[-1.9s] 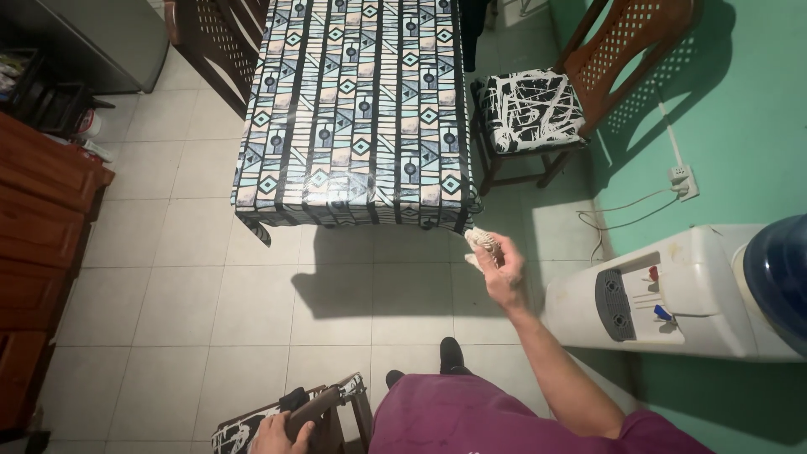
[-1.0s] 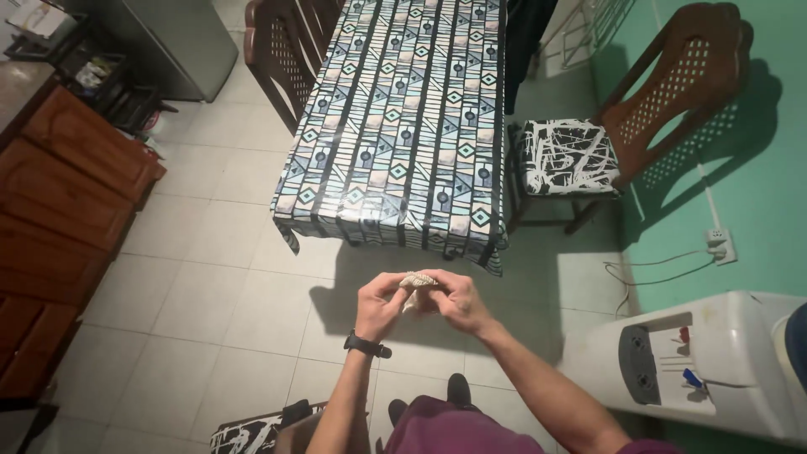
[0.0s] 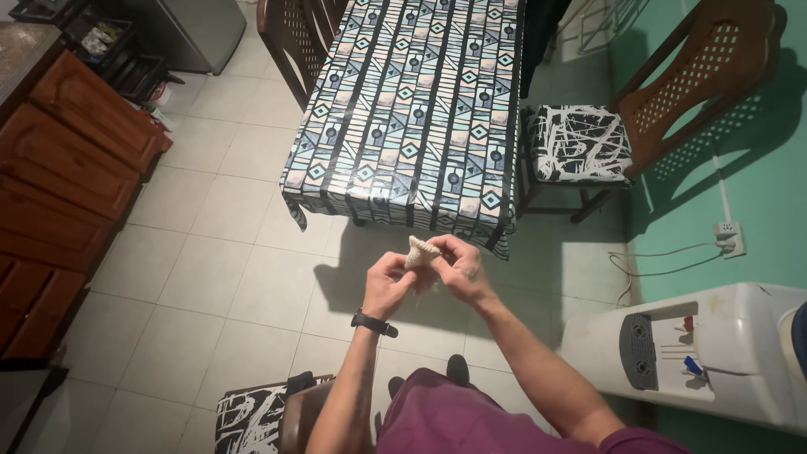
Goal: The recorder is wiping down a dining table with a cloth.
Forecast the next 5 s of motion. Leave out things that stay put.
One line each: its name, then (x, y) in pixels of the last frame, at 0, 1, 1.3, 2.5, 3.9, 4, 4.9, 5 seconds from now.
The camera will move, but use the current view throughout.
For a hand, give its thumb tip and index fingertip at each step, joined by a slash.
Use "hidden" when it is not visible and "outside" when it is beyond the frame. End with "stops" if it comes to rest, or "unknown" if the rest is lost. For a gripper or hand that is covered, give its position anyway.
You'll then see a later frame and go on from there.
beige knitted cloth: (421, 253) (436, 265) (418, 256) (426, 246) (418, 214) (417, 213) (412, 267) (414, 279)
left hand: (419, 273)/(414, 260) (415, 267)/(404, 258) (434, 281)/(417, 261) (386, 237)/(381, 233) (332, 213)/(332, 202) (329, 211)/(329, 202) (402, 243)/(406, 247) (399, 246)/(404, 249)
right hand: (429, 254)/(425, 247) (433, 247)/(432, 240) (428, 262)/(420, 248) (455, 222)/(450, 219) (509, 181)/(504, 175) (508, 178)/(506, 173) (410, 247)/(412, 248) (409, 248)/(410, 249)

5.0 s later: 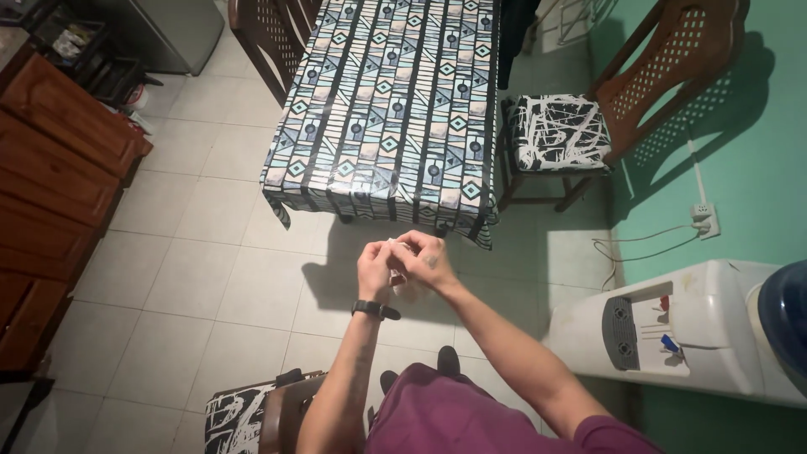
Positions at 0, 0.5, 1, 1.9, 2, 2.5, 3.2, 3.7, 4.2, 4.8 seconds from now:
beige knitted cloth: (402, 274) (391, 243) (404, 267) (414, 261) (417, 261) (420, 260) (418, 258) stops
left hand: (386, 242)/(391, 245) (381, 248)/(399, 244) (394, 276)/(390, 259) (394, 282)/(394, 272) (398, 280)/(398, 271) (407, 279)/(402, 272) (383, 263)/(385, 253) (378, 262)/(380, 252) stops
right hand: (395, 244)/(396, 244) (399, 255)/(404, 246) (410, 253)/(408, 252) (418, 243)/(415, 240) (419, 243)/(417, 239) (431, 238)/(427, 235) (457, 243)/(446, 226) (462, 245)/(447, 231) stops

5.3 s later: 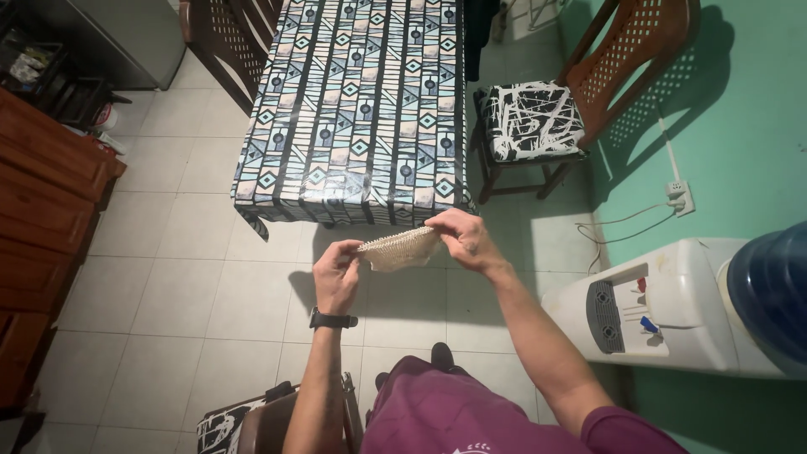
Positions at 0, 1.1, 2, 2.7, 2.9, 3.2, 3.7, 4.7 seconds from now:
beige knitted cloth: (398, 248) (403, 193) (393, 173) (383, 178) (385, 178) (387, 176) (387, 135) (408, 132)
left hand: (356, 256)/(358, 243) (368, 190)/(368, 182) (374, 184)/(372, 182) (375, 198)/(374, 190) (375, 192)/(374, 185) (373, 159)/(374, 162) (400, 140)/(396, 134) (350, 180)/(346, 176)
right hand: (446, 235)/(430, 223) (444, 174)/(433, 165) (419, 175)/(416, 173) (394, 194)/(384, 175) (401, 192)/(391, 182) (401, 178)/(395, 174) (412, 131)/(385, 145) (428, 114)/(405, 110)

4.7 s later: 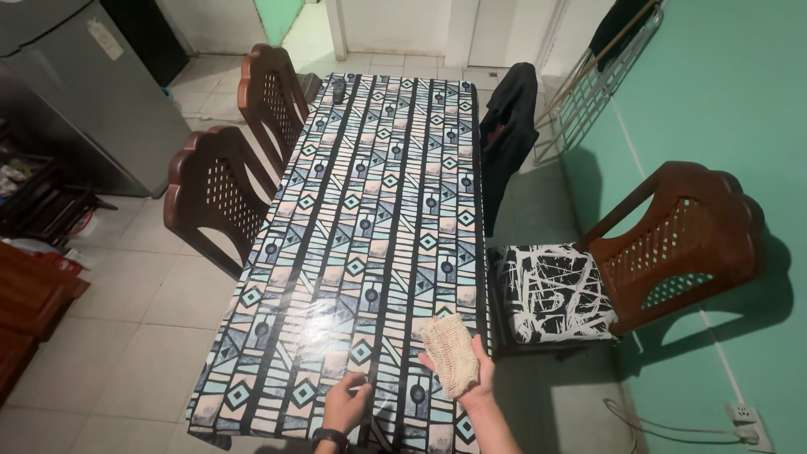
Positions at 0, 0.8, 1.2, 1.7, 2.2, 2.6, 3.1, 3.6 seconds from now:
beige knitted cloth: (450, 353) (459, 356) (477, 351) (504, 310) (484, 297) (482, 259) (258, 374) (376, 346)
left hand: (369, 385)/(362, 374) (350, 392)/(340, 385) (353, 439)/(334, 410) (357, 442)/(357, 426) outside/(353, 444) outside/(360, 453) outside/(356, 438) outside/(351, 437)
right hand: (477, 334)/(446, 320) (486, 335)/(455, 322) (501, 332)/(477, 320) (503, 308)/(505, 294) (472, 304)/(483, 286) (473, 268)/(478, 252) (265, 373)/(249, 364) (388, 350)/(384, 345)

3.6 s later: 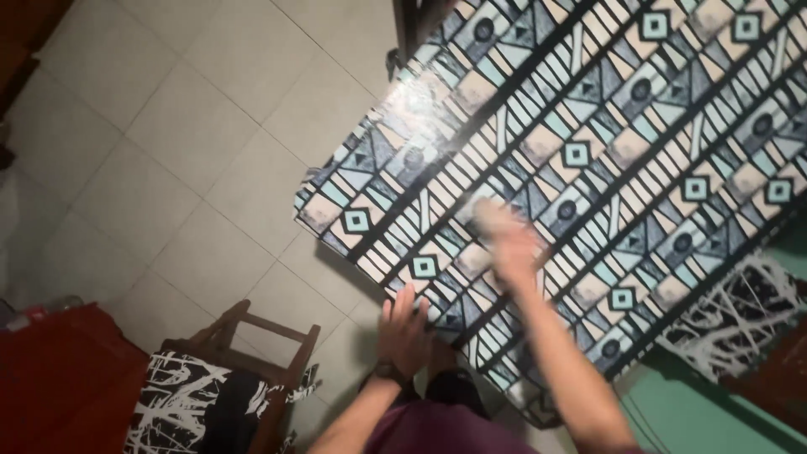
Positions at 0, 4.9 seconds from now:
beige knitted cloth: (489, 219) (508, 372)
left hand: (433, 334)/(424, 299) (438, 355)/(459, 374)
right hand: (502, 235)/(498, 224) (511, 381)/(508, 356)

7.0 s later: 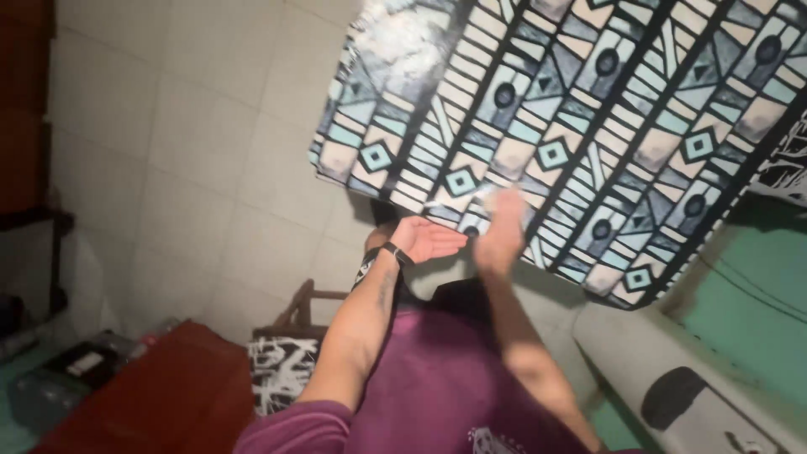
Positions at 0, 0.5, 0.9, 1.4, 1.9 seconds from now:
beige knitted cloth: (498, 204) (521, 196) (316, 171) (373, 146) (489, 165)
left hand: (428, 223)/(455, 236) (323, 184)/(352, 197) (335, 176)/(358, 189) (333, 176)/(360, 186) (328, 165)/(357, 168)
right hand: (493, 228)/(508, 201) (507, 202)/(521, 187) (334, 182)/(323, 162) (380, 170)/(374, 144) (502, 164)/(501, 152)

